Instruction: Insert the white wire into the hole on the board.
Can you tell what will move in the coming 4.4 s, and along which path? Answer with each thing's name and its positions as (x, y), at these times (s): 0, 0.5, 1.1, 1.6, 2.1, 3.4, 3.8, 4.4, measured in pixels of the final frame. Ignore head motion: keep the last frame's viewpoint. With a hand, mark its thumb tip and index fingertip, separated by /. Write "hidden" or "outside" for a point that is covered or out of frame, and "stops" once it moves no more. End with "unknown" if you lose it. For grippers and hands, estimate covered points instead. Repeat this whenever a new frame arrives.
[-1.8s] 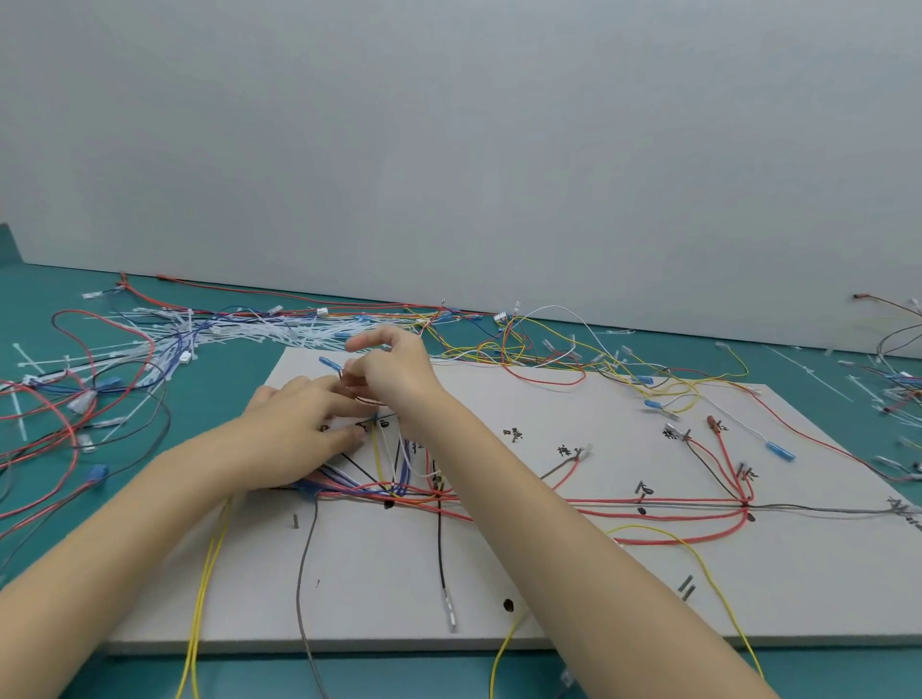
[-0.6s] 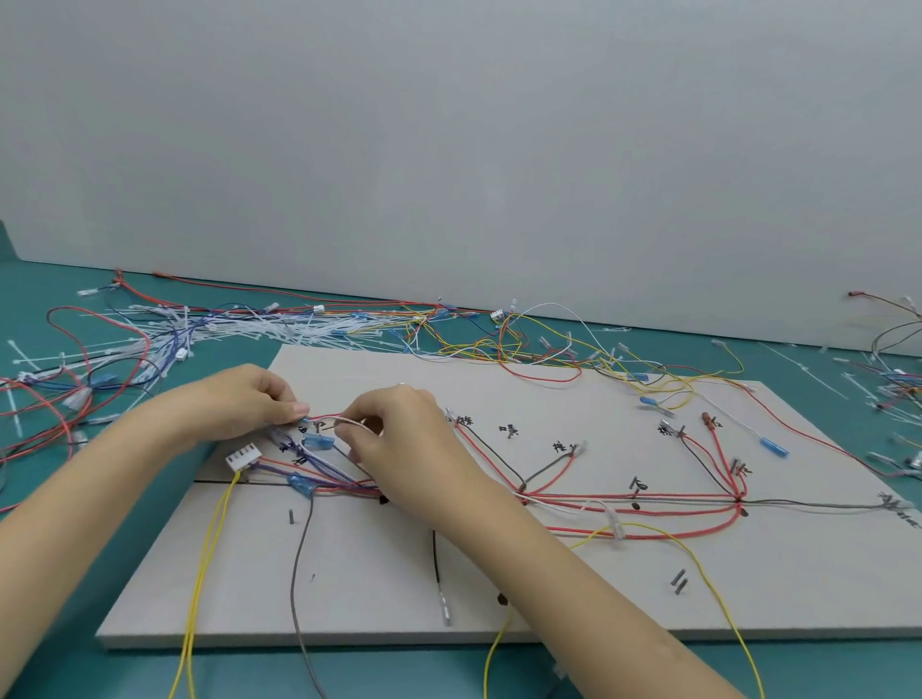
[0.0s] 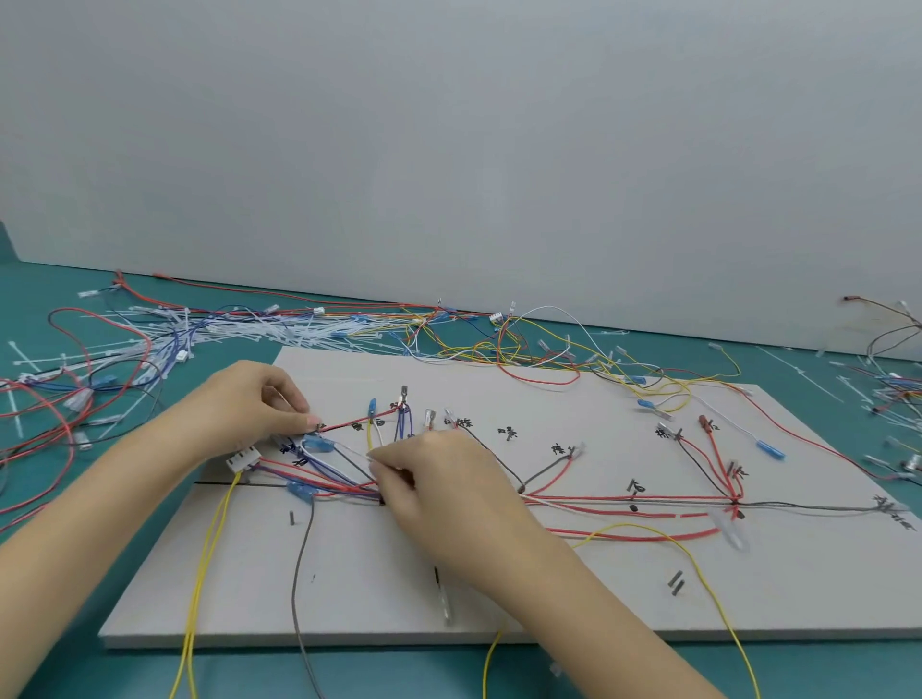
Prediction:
white wire: (367, 458) (402, 476) (403, 482) (404, 479) (405, 468) (425, 491) (407, 518) (481, 494)
left hand: (324, 424)/(307, 418) (296, 418)/(333, 434) (345, 415)/(391, 390) (396, 398)/(396, 381) (399, 398)/(409, 397) (400, 397)/(414, 392) (402, 408)/(415, 399) (429, 481)/(436, 483)
right hand: (384, 458)/(407, 493) (412, 467)/(404, 471) (421, 473)/(396, 475) (421, 474)/(396, 474) (417, 461)/(391, 455) (436, 486)/(414, 484) (421, 514)/(400, 512) (535, 498)/(530, 501)

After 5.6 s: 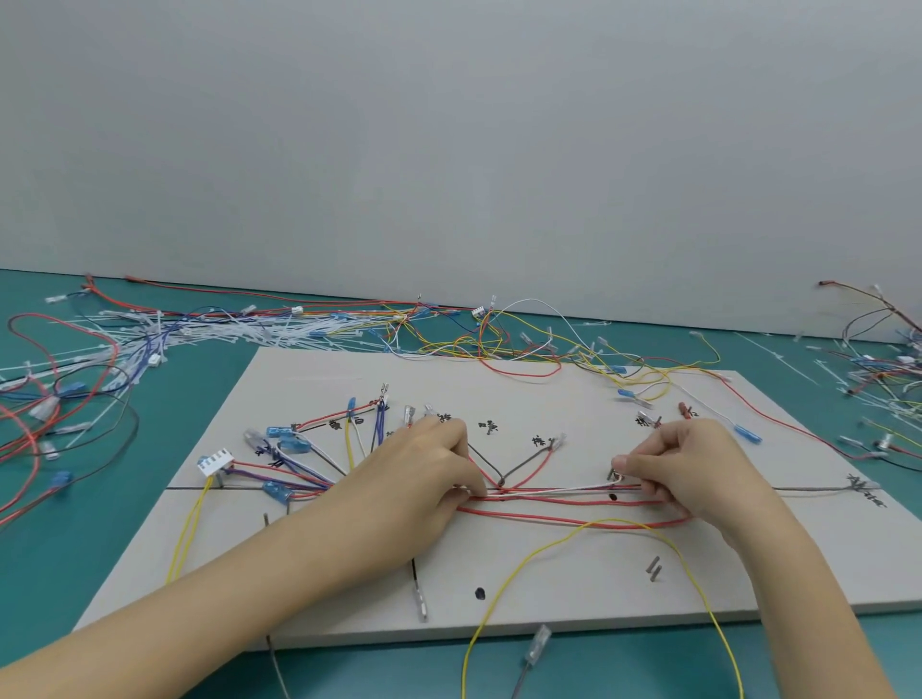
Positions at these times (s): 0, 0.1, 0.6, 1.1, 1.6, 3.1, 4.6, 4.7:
white wire: (497, 496) (499, 495) (496, 494) (491, 490) (480, 491) (456, 495) stops
long yellow wire: (497, 598) (497, 598) (497, 598) (497, 598) (497, 598) (497, 598) (466, 596) (467, 597)
left hand: (478, 478)/(503, 483) (480, 478)/(503, 481) (479, 479)/(502, 482) (475, 485)/(496, 485) (475, 487)/(489, 468) (185, 517)/(213, 479) (223, 473)/(234, 445) (217, 485)/(218, 460)
right hand: (610, 464)/(632, 474) (603, 459)/(624, 469) (575, 456)/(609, 467) (616, 473)/(614, 486) (610, 465)/(632, 493) (602, 453)/(603, 460) (593, 450)/(587, 464) (593, 453)/(587, 466)

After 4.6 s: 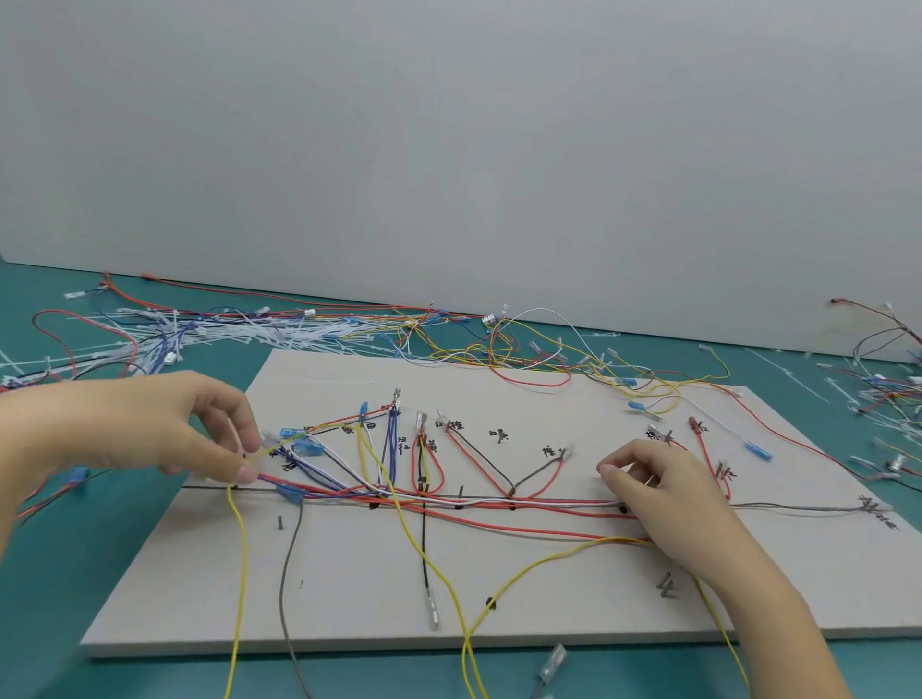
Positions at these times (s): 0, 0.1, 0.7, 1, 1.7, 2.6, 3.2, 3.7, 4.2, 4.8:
white multi-pin connector: (239, 464) (236, 467) (217, 485) (218, 465) (224, 470) stops
left hand: (240, 474)/(249, 446) (234, 485)/(232, 460) (197, 509)/(231, 490) (217, 487)/(233, 465) (214, 490)/(239, 471) (198, 483)/(220, 486) (200, 471)/(224, 480) (199, 472)/(193, 453) (198, 465)/(202, 444) (217, 491)/(193, 463)

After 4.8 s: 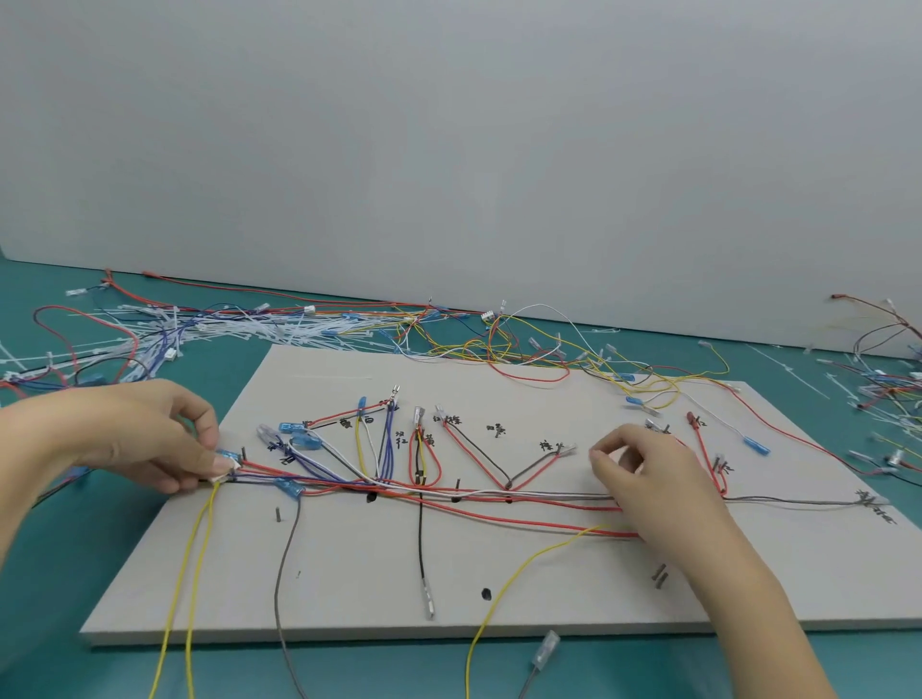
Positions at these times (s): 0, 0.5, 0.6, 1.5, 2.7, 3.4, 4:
long yellow wire: (498, 597) (500, 593) (500, 593) (451, 369) (543, 469) (545, 464) (511, 449)
left hand: (216, 484)/(193, 458) (199, 529)/(208, 482) (205, 526)/(211, 480) (236, 502)/(218, 468) (435, 501)/(464, 501) (490, 487)/(484, 501) (511, 477)/(516, 464)
right hand: (596, 453)/(592, 467) (216, 513)/(242, 532) (193, 505)/(230, 530) (471, 365)/(447, 386) (573, 471)/(561, 462) (564, 450)/(573, 460) (519, 399)/(502, 405)

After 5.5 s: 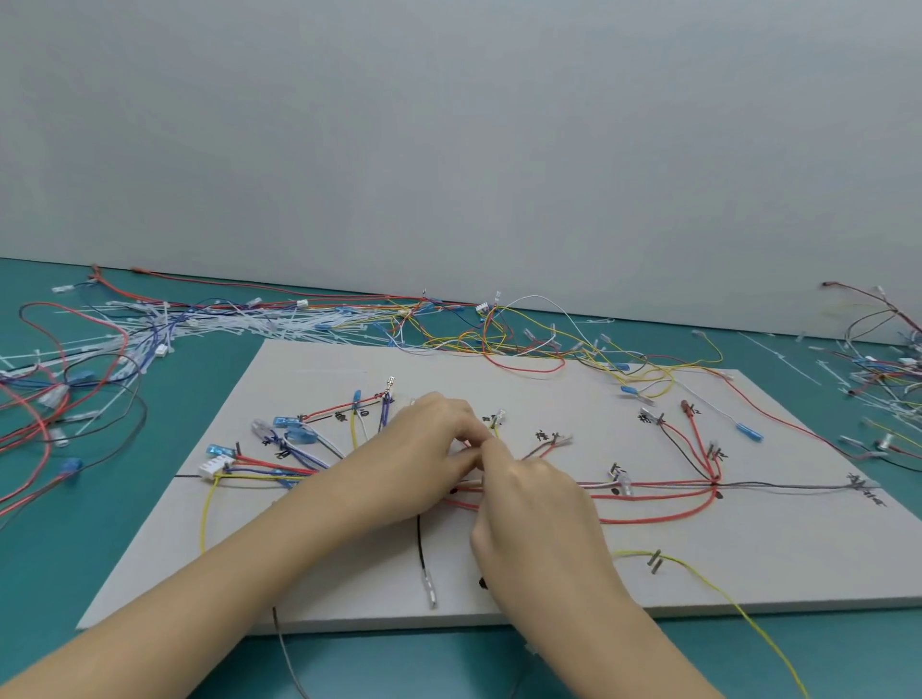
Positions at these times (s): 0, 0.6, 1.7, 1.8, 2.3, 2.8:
white wiring board: (500, 471) (500, 471) (499, 473) (499, 473) (453, 452) (428, 438)
long yellow wire: (494, 429) (533, 496) (544, 484) (543, 483) (481, 464) (476, 449)
left hand: (482, 444)/(505, 456) (520, 474)/(513, 473) (521, 462)/(512, 468) (521, 461)/(512, 468) (451, 451)/(440, 457) (454, 433)/(462, 422)
right hand: (480, 509)/(474, 464) (559, 488)/(553, 462) (615, 471)/(606, 477) (615, 470)/(608, 476) (550, 448)/(549, 456) (542, 441)/(544, 455)

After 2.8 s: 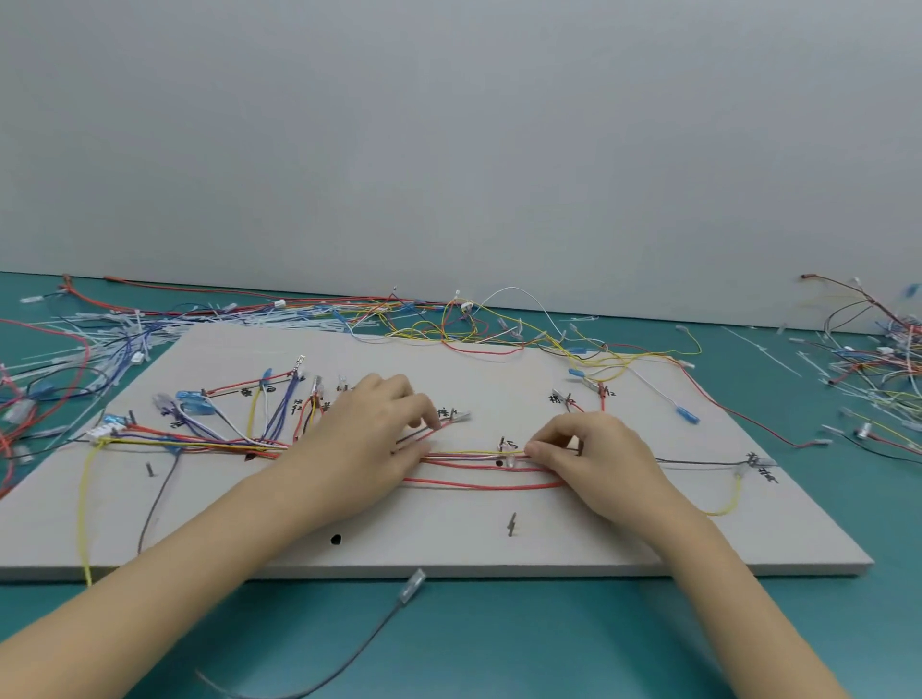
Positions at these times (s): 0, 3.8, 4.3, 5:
long yellow wire: (458, 453) hidden (421, 456) (421, 456)
right hand: (525, 442)/(527, 456) (487, 450)/(466, 459) (511, 385)/(480, 389) (530, 393)/(505, 397)

